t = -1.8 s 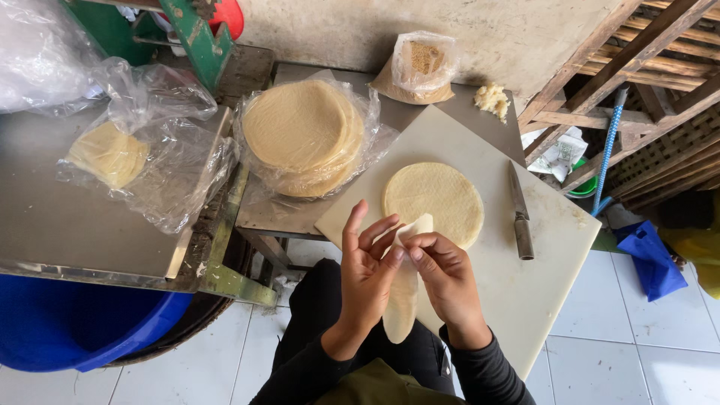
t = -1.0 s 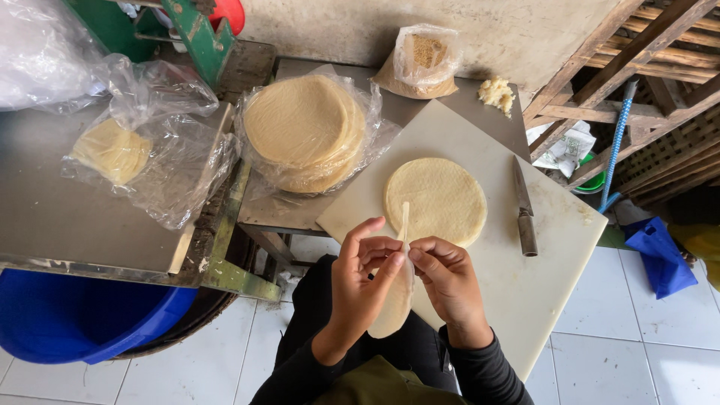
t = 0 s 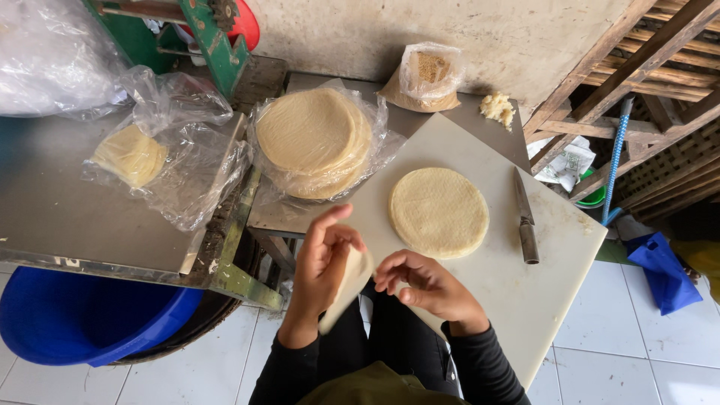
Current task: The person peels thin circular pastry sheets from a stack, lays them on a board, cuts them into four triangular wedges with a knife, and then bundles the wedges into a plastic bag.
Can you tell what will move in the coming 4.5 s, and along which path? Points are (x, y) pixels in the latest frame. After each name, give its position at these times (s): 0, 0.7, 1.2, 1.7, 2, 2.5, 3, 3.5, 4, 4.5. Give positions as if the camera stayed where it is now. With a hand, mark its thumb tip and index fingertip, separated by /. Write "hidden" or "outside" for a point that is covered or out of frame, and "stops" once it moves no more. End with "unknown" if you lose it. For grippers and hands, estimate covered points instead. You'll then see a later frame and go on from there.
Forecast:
thin round pastry sheet: (351, 279) (385, 250) (387, 235) (409, 243) (422, 251) (417, 271) (403, 248) (388, 252) (388, 257) (401, 264)
left hand: (348, 241)/(347, 208) (396, 246)/(387, 218) (371, 235)/(357, 210) (393, 257)/(391, 243) (393, 263)/(399, 252) (411, 268)/(396, 231) (389, 263)/(378, 227) (381, 261)/(366, 223) (381, 262)/(368, 225) (398, 273)/(392, 236)
right hand: (404, 295)/(383, 271) (411, 245)/(400, 242) (418, 241)/(403, 236) (424, 253)/(412, 243) (433, 262)/(424, 255) (415, 272)/(415, 269) (396, 266)/(399, 267) (394, 263)/(396, 262) (398, 267)/(396, 266) (407, 264)/(411, 262)

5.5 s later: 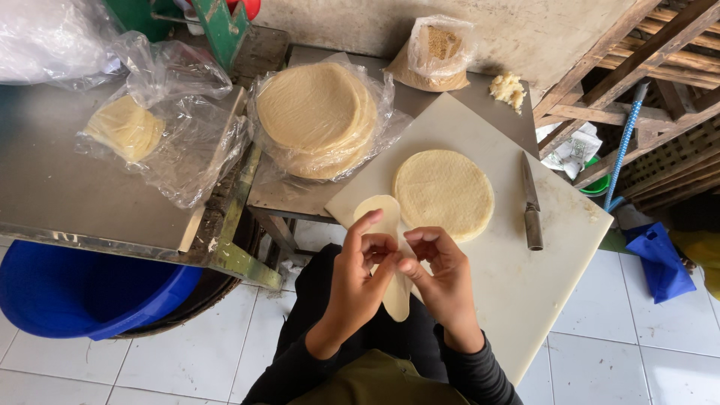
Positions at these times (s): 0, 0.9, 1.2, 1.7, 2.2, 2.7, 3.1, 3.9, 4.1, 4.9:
thin round pastry sheet: (394, 253) (406, 261) (403, 250) (429, 237) (406, 251) (406, 241) (416, 228) (408, 261) (397, 252) (406, 262)
left hand: (399, 256)/(381, 214) (386, 242)/(373, 212) (427, 270)/(391, 206) (398, 247)/(403, 211) (392, 248)/(387, 216) (362, 230)/(368, 206) (398, 234)/(389, 207) (373, 236)/(368, 216) (376, 234)/(370, 212) (400, 235)/(389, 215)
right hand: (402, 264)/(409, 241) (429, 241)/(425, 241) (420, 259)/(409, 243) (407, 258)/(407, 248) (430, 240)/(421, 233) (463, 230)/(451, 229) (422, 243)/(423, 239) (440, 234)/(440, 239) (453, 232)/(450, 232) (432, 228)/(430, 231)

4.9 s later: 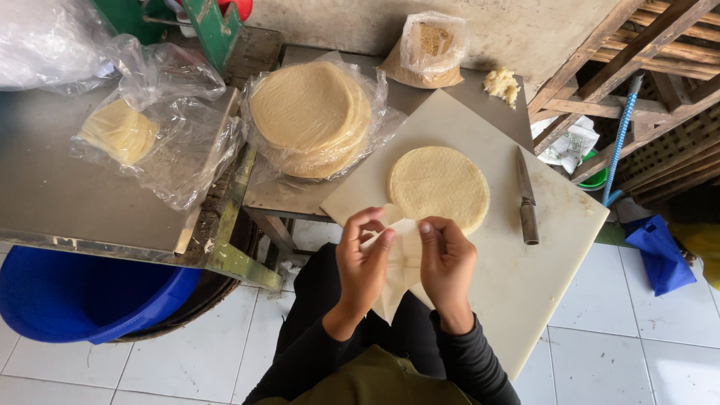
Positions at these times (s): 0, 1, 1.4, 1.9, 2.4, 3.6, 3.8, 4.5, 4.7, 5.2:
thin round pastry sheet: (399, 259) (400, 266) (372, 239) (337, 227) (277, 223) (371, 163) (369, 166) (367, 168) (364, 158) (363, 213)
thin round pastry sheet: hidden hidden (438, 243) (465, 215) (503, 208) (454, 151) (454, 158) (452, 164) (457, 175) (457, 175)
left hand: (393, 232)/(382, 211) (408, 237)/(399, 212) (341, 219)/(329, 201) (268, 208)/(255, 194) (388, 227)/(378, 160) (403, 197)/(412, 196) (401, 201)/(410, 200) (398, 200)/(410, 195) (378, 177)/(389, 154) (406, 172)/(428, 156)
right hand: (425, 224)/(423, 227) (410, 231)/(411, 229) (486, 212)/(474, 223) (559, 170)/(543, 181) (504, 183)/(499, 193) (472, 218)/(459, 210) (470, 224)/(458, 215) (466, 228)/(453, 218) (470, 230)/(452, 211) (404, 194)/(409, 157)

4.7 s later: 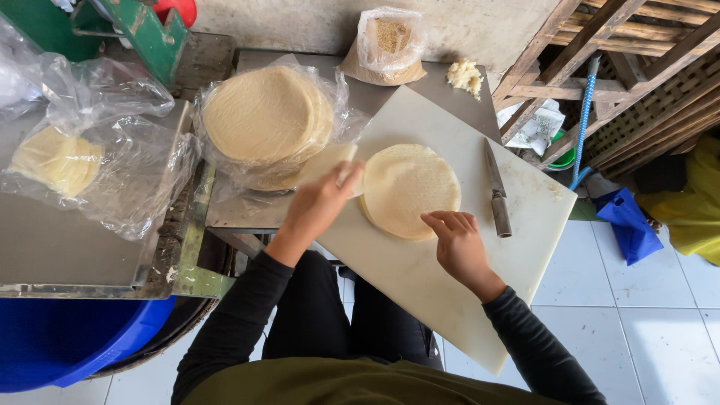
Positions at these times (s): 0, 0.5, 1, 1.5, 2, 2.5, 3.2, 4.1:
thin round pastry sheet: (330, 169) (327, 236) (409, 170) (413, 178) (406, 184) (404, 185) (412, 185) (412, 185)
kitchen knife: (497, 191) (497, 191) (497, 191) (497, 191) (497, 191) (497, 191) (501, 161) (435, 143)
left hand: (347, 187)/(356, 162) (370, 186)/(390, 169) (402, 147)/(412, 132) (393, 133)/(397, 116) (388, 146)/(390, 135) (386, 146)/(387, 135) (377, 173)/(363, 144) (387, 159)/(383, 120)
right hand: (444, 233)/(425, 215) (371, 207)/(373, 168) (462, 161)/(465, 153) (455, 146)/(457, 148) (432, 156)/(443, 158) (431, 156)/(444, 153) (495, 209)/(510, 200) (446, 220)/(456, 194)

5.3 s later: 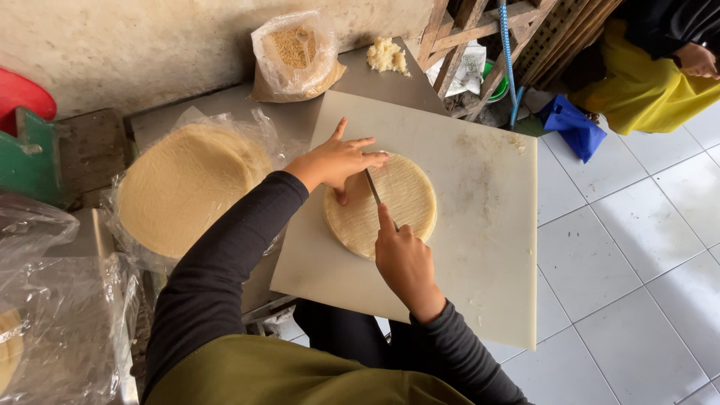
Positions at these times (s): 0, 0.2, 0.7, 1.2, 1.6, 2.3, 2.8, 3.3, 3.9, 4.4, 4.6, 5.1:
kitchen knife: (380, 205) (378, 198) (375, 195) (378, 195) (377, 192) (379, 207) (383, 209) (394, 232) (403, 259) (424, 299) (448, 325) (387, 216)
right hand: (383, 236)/(385, 205) (375, 225)/(377, 193) (376, 220)/(375, 189) (383, 229)/(381, 198) (385, 227)/(379, 194) (392, 241)/(382, 205) (398, 249)/(387, 212) (407, 274)/(397, 235) (427, 306)/(410, 266) (438, 346)/(431, 302) (472, 364)/(461, 319) (394, 246)/(392, 216)

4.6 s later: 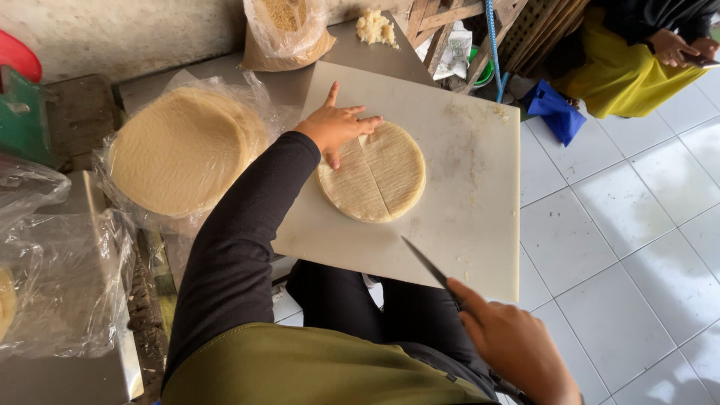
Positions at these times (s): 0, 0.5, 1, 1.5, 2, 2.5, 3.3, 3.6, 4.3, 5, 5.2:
kitchen knife: (441, 279) (382, 180) (366, 148) (387, 198) (410, 245) (483, 213) (459, 149) stops
left hand: (332, 171)/(379, 120) (330, 172)/(379, 122) (332, 171)/(382, 120) (332, 167)/(381, 115) (333, 169)/(380, 115) (332, 170)/(377, 115) (354, 138)/(346, 111) (352, 137)/(347, 109) (353, 146)/(352, 113) (373, 171)/(381, 140) (377, 183)/(388, 151)
right hand: (464, 310)/(453, 271) (389, 206)/(387, 178) (370, 178)/(370, 146) (406, 240)/(394, 199) (431, 291)/(421, 249) (490, 257)/(493, 217) (376, 133)/(381, 112) (370, 132)/(374, 122) (372, 126)/(372, 123) (372, 129)/(369, 117) (372, 124)/(371, 93)

